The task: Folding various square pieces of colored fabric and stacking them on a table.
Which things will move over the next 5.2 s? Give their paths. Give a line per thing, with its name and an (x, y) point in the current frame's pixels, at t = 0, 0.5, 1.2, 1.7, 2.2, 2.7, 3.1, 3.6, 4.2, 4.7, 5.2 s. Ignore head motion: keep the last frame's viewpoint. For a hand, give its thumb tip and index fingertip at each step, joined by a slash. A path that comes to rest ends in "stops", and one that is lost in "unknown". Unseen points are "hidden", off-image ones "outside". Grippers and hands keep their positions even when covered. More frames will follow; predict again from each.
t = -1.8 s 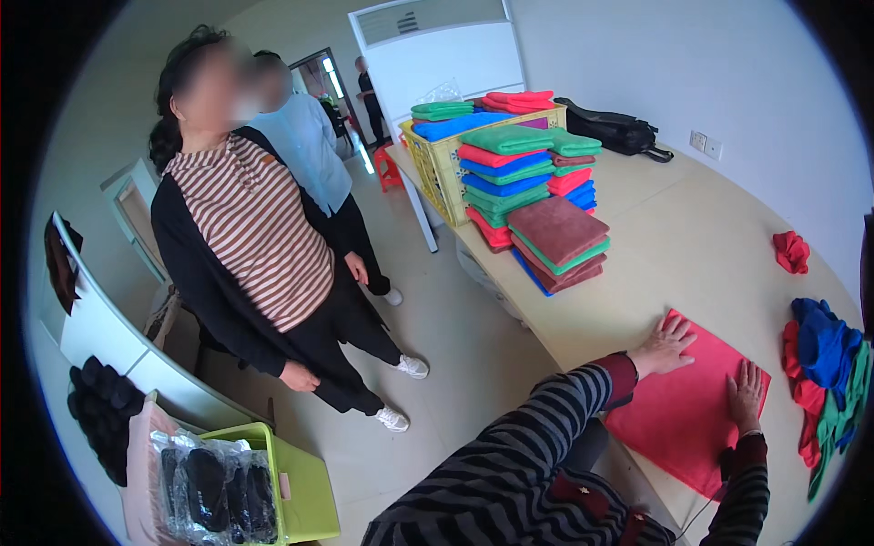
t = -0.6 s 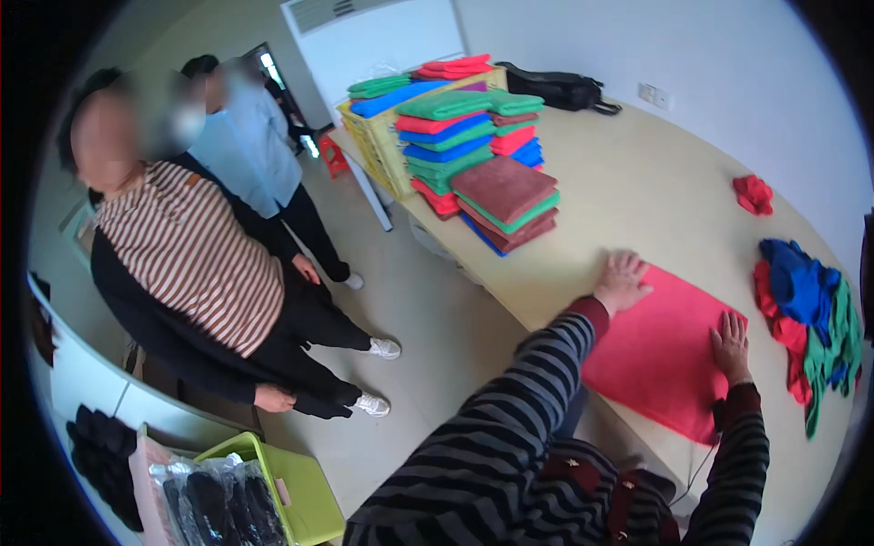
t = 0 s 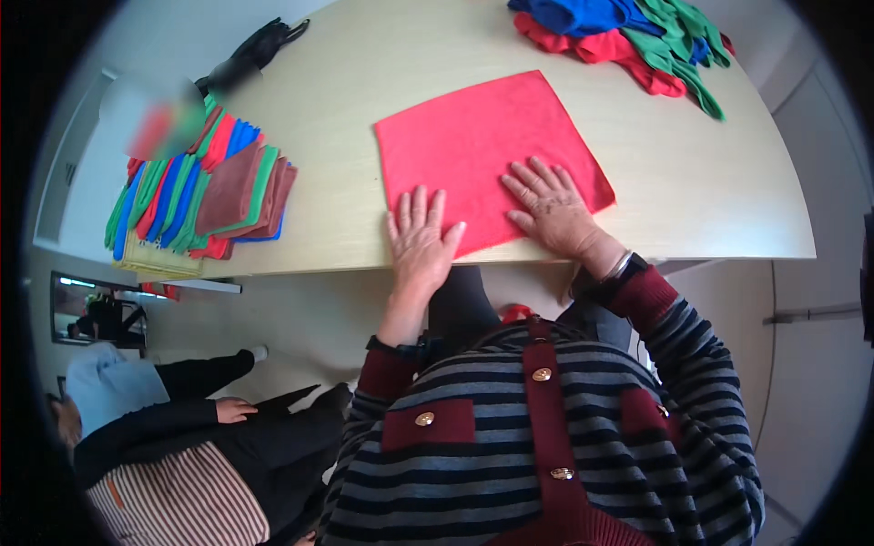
red cloth: (485, 157) (498, 168) (503, 169) (491, 184) (484, 173) (491, 177) (494, 182) (504, 186) (512, 186) (495, 187) (501, 186)
left hand: (463, 228)/(440, 193) (443, 251)/(424, 215) (411, 250)/(415, 238) (385, 249)/(385, 243) (393, 165)/(390, 168) (396, 189)/(389, 182) (390, 186)/(385, 186) (392, 189)/(380, 185) (453, 202)/(444, 171) (426, 201)/(407, 172) (455, 202)/(444, 169)
right hand: (516, 216)/(512, 176) (591, 192)/(602, 154) (540, 229)/(529, 188) (599, 195)/(593, 187) (555, 132)/(560, 127) (578, 160)/(585, 162) (591, 172)/(600, 175) (600, 191)/(605, 188) (471, 203)/(478, 165) (567, 180)/(581, 148) (507, 207)/(513, 167)

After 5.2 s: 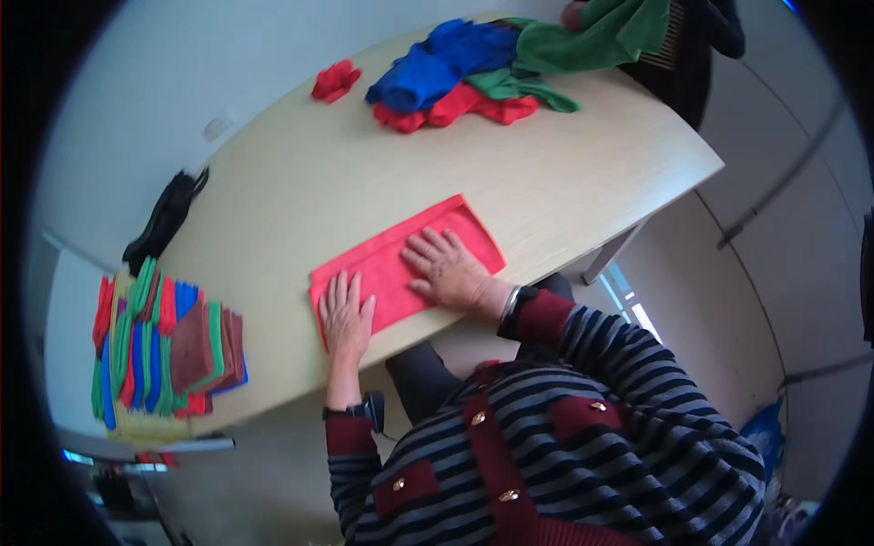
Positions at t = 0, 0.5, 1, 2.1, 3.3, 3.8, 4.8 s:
red cloth: (403, 268) (402, 265) (405, 268) (403, 275) (403, 272) (386, 294) (420, 268)
right hand: (412, 283)/(405, 248) (428, 266)/(423, 230) (407, 291)/(398, 258) (430, 271)/(416, 237) (424, 279)/(407, 254) (405, 306)/(386, 278) (416, 329)/(399, 298)

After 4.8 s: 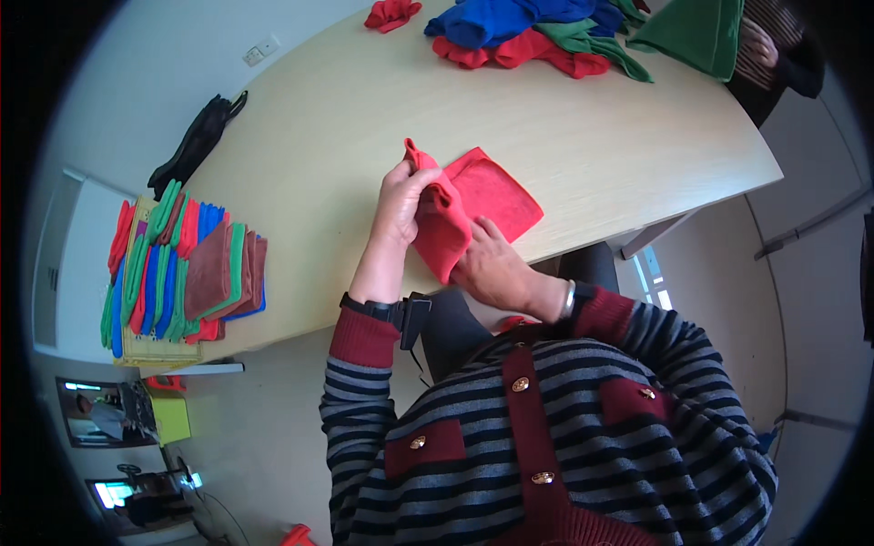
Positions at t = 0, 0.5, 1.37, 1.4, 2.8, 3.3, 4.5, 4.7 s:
red cloth: (467, 212) (489, 208) (477, 198) (477, 196) (464, 199) (465, 215) (465, 203) (465, 202)
left hand: (432, 166)/(433, 162) (499, 170)/(492, 172) (481, 223)/(448, 192) (484, 223)/(451, 191) (509, 250)/(472, 207) (464, 252)/(441, 215) unknown
right hand: (452, 277)/(439, 240) (480, 300)/(463, 269) (505, 251)/(494, 226) (496, 241)/(485, 214) (493, 217)/(480, 183) (475, 212)/(467, 174) unknown

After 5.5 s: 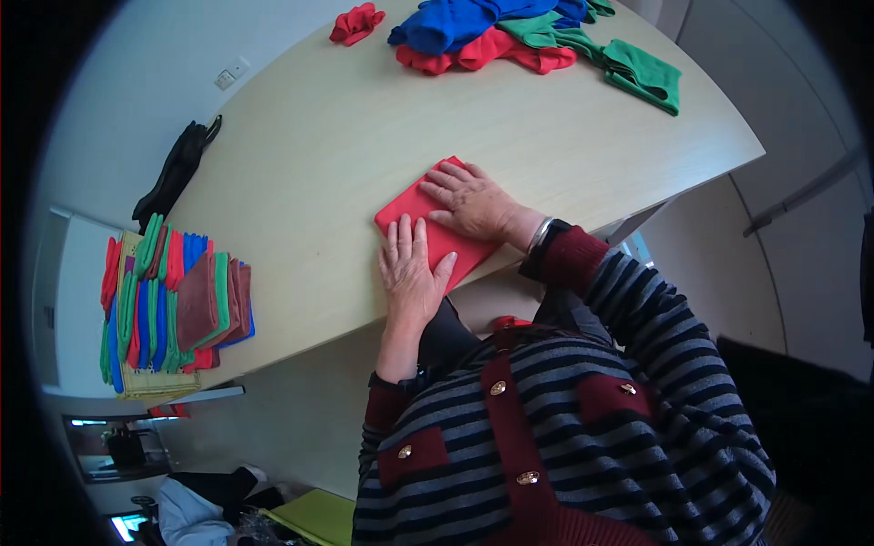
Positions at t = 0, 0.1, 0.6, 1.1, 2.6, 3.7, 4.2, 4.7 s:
red cloth: (437, 229) (440, 229) (432, 226) (434, 216) (433, 216) (383, 299) (225, 295) (192, 292)
right hand: (432, 217)/(424, 184) (439, 209)/(433, 176) (449, 231)/(437, 193) (455, 226)/(442, 191) (468, 210)/(449, 183) (406, 291)/(381, 259) (459, 258)/(441, 230) (457, 259)/(441, 232)

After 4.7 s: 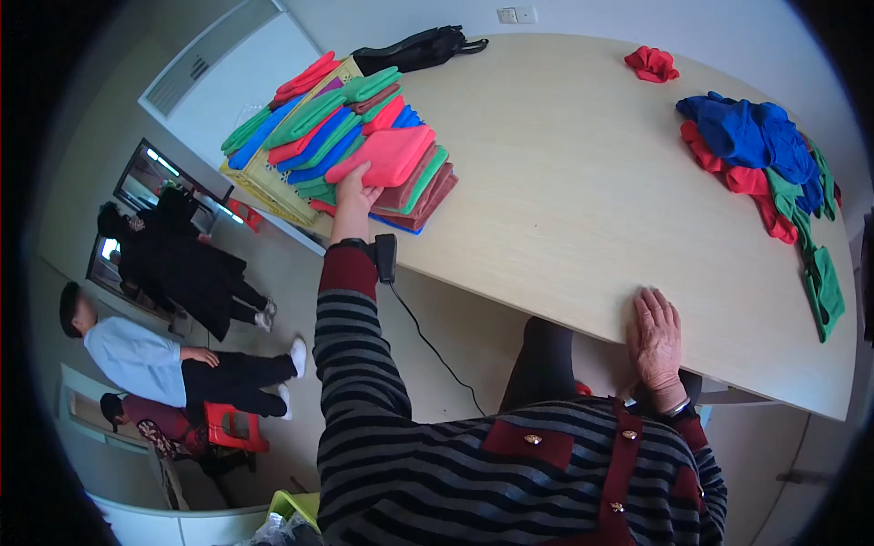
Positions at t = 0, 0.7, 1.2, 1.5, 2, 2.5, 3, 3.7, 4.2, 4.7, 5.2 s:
red cloth: (385, 156) (361, 162) (384, 157) stops
red cloth: (717, 161) (717, 161) (717, 161) (717, 161) (760, 162) (781, 92) (729, 150) (664, 222) (637, 273) (685, 213) (704, 243)
left hand: (370, 159)/(364, 163) (390, 171)/(373, 157) (547, 288)/(545, 269) (557, 289)/(552, 273) (554, 290)/(548, 272) (557, 290)/(554, 271) (622, 214)/(586, 159) (601, 137)/(596, 126) (674, 168)/(665, 177) (617, 200)/(614, 203) (562, 215)/(560, 200)
right hand: (636, 325)/(642, 296) (634, 329)/(639, 301) (721, 251)/(714, 244) (749, 188)/(742, 194) (784, 128)/(774, 125) unknown

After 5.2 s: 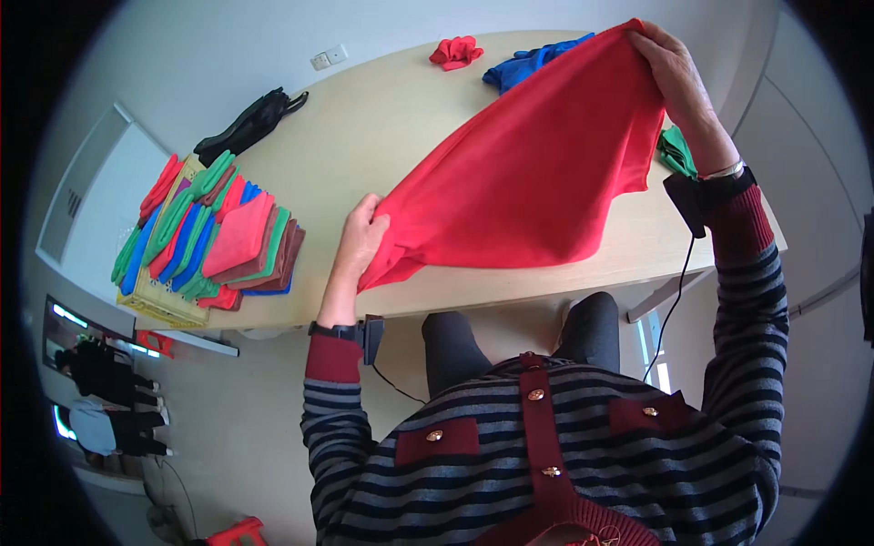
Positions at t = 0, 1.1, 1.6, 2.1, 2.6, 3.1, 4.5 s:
red cloth: (526, 177) (539, 218) (408, 207) (462, 254) (462, 247) (487, 257) (501, 242)
left hand: (392, 217)/(386, 206) (396, 255)/(393, 254) (224, 208)/(229, 213) (292, 202)/(298, 197) (354, 201)/(354, 201) (458, 225)/(458, 224) (417, 174)/(415, 176)
right hand: (633, 32)/(622, 28) (678, 89)/(667, 83) unknown

